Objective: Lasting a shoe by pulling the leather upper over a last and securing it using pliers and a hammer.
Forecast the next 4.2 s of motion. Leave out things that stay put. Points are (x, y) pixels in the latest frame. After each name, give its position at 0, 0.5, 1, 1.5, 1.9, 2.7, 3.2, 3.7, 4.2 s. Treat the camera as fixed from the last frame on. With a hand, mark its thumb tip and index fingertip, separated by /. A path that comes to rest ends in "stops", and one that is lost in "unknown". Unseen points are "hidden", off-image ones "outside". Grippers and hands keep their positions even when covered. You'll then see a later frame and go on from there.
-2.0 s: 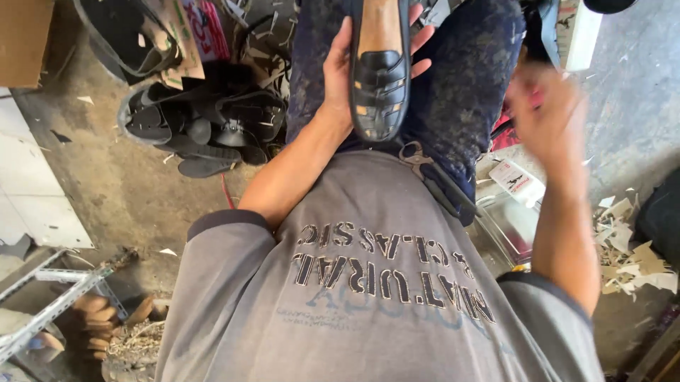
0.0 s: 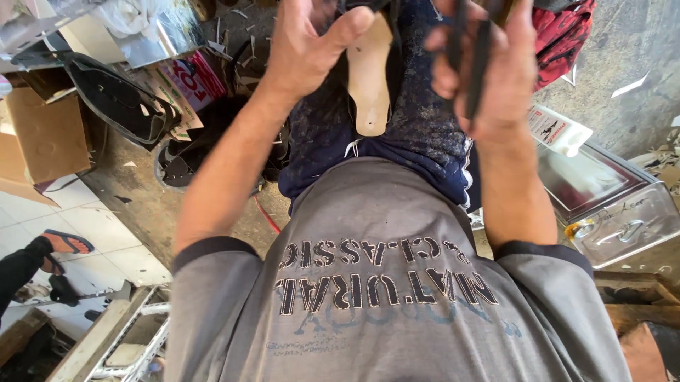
black leather shoe on a wooden last: (370, 58) (324, 75) (352, 77) (358, 91) (341, 86) (341, 80) (349, 84) (333, 89) (325, 78)
black-handled metal pincers: (476, 37) (426, 113) (380, 153) (404, 178) (376, 145) (371, 181) (383, 168) (371, 148) (364, 137)
left hand: (365, 27)/outside (335, 99)/(317, 53) (348, 109)/(338, 76) (353, 150)/(355, 113) (334, 123)/(326, 88) (330, 119)/(316, 83) (338, 140)/(332, 98) (321, 135)/(313, 96) (320, 121)/(297, 76)
right hand: (502, 8)/(448, 13) (413, 138)/(404, 126) (386, 192)/(357, 173) (410, 202)/(412, 225) (375, 169)/(366, 153) (383, 206)/(353, 186) (396, 198)/(363, 182) (372, 169)/(369, 173) (367, 161)/(362, 163)

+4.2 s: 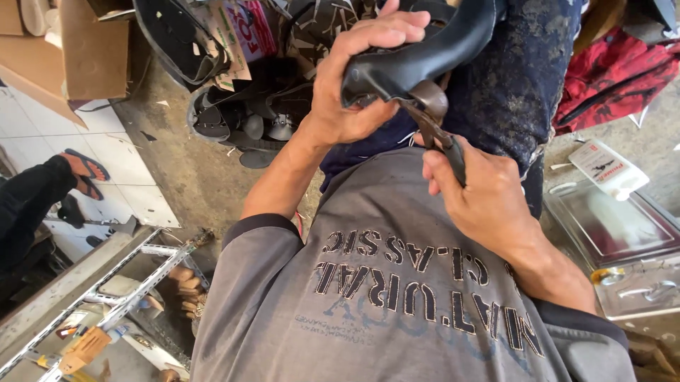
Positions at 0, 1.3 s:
black leather shoe on a wooden last: (430, 51) (426, 29)
black-handled metal pincers: (438, 129) (431, 100)
left hand: (407, 100)/(400, 41) (401, 60)/(386, 14)
right hand: (434, 156)/(425, 157) (426, 123)/(417, 121)

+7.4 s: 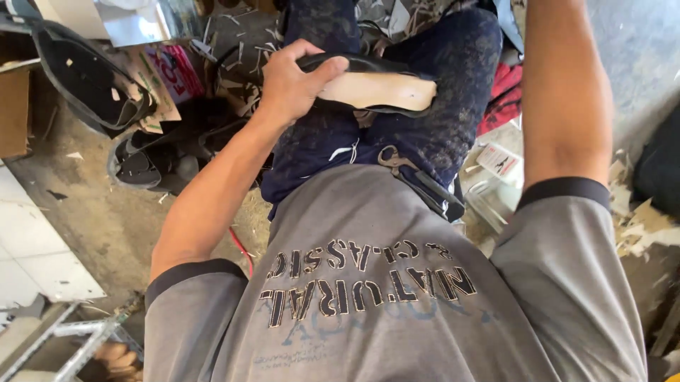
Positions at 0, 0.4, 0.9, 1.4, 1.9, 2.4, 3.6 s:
black leather shoe on a wooden last: (363, 85) (376, 86) (362, 81) (353, 84) (355, 83) (412, 76) (380, 79)
wooden-handled cobbler's hammer: hidden (500, 10) (409, 84) (379, 82) (383, 67) (516, 111) hidden
left hand: (344, 64)/(325, 63) (353, 85)/(339, 64) (347, 88)/(334, 65) (354, 86)/(342, 68) (352, 84)/(340, 60) (432, 97)/(401, 45) (388, 109)/(378, 82)

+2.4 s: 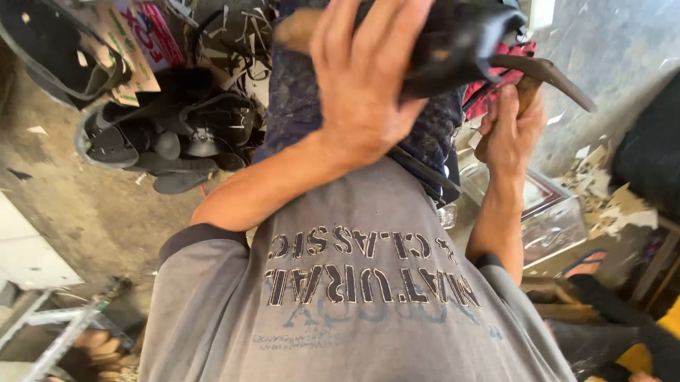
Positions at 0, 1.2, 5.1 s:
black leather shoe on a wooden last: (425, 42) (386, 46) (373, 59)
black-handled metal pincers: (425, 173) (425, 173) (449, 111)
left hand: (443, 68)/(418, 3) (394, 81)/(384, 50) (368, 8)/(367, 30)
right hand: (512, 84)/(503, 98) (526, 19)/(515, 19) (432, 127)/(416, 134)

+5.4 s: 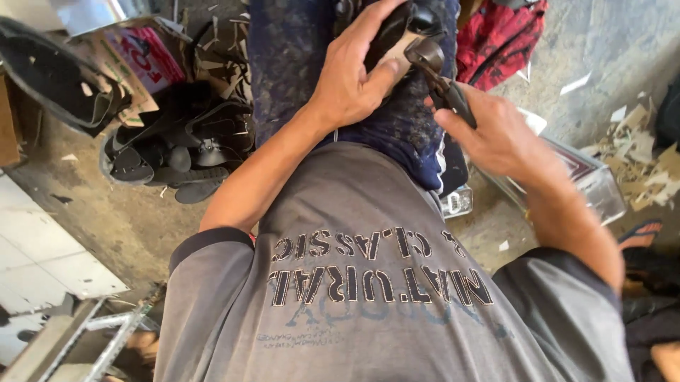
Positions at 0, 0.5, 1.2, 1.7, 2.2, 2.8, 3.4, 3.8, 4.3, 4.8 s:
black leather shoe on a wooden last: (393, 48) (412, 72) (414, 57) (418, 58) (372, 45) (370, 10) (394, 38) (364, 43) (364, 29) (362, 28)
black-handled metal pincers: (441, 83) (494, 103) (458, 93) (476, 101) (481, 140) (426, 113) (452, 137) (447, 88) outside outside
left hand: (394, 54)/outside (436, 83)/(445, 37) (414, 54)/(431, 9) (433, 78)/(437, 17) (388, 68)/outside (382, 30)/outside (414, 68)/(409, 0) (366, 34)/outside outside outside
right hand: (440, 112)/(437, 111) (514, 134)/(542, 113) (459, 126)/(442, 119) (478, 122)/(463, 142) (485, 159)/(492, 145) (433, 150)/(388, 127) (462, 154)/(412, 156) (444, 123)/(430, 119) outside outside

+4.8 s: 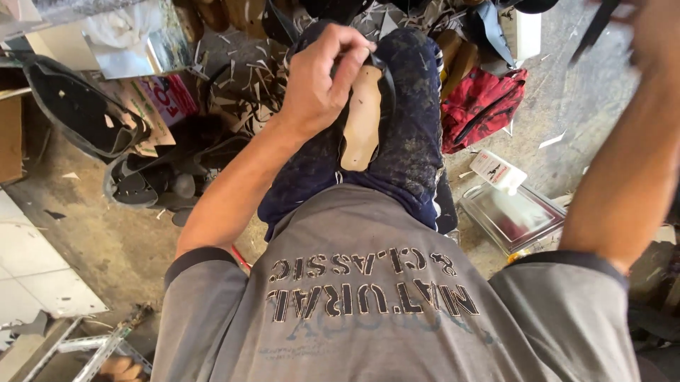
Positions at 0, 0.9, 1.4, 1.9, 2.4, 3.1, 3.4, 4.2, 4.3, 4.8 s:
black leather shoe on a wooden last: (363, 106) (351, 117) (366, 127) (383, 140) (354, 129) (389, 146) (369, 130) (355, 118) (353, 124) (350, 133)
black-handled metal pincers: (600, 23) (381, 185) (410, 183) (426, 204) (384, 166) (424, 206) (398, 189) (378, 167) (374, 174) (362, 181)
left hand: (355, 47)/(362, 42) (365, 126)/(361, 87) (371, 149)/(374, 101) (381, 178)/(393, 123) (354, 134)/(363, 125) (388, 175)/(372, 109) (372, 154)/(344, 92) (354, 150)/(358, 97) (362, 154)/(357, 106) (340, 172)/(347, 124)
right hand: outside/(591, 4) (384, 222)/(362, 181) (419, 222)/(386, 186) (437, 238)/(403, 222) (381, 183)/(382, 165) (421, 228)/(416, 246) (398, 219)/(390, 226) (373, 188)/(383, 169) (372, 197)/(368, 182) (364, 196)/(368, 180)

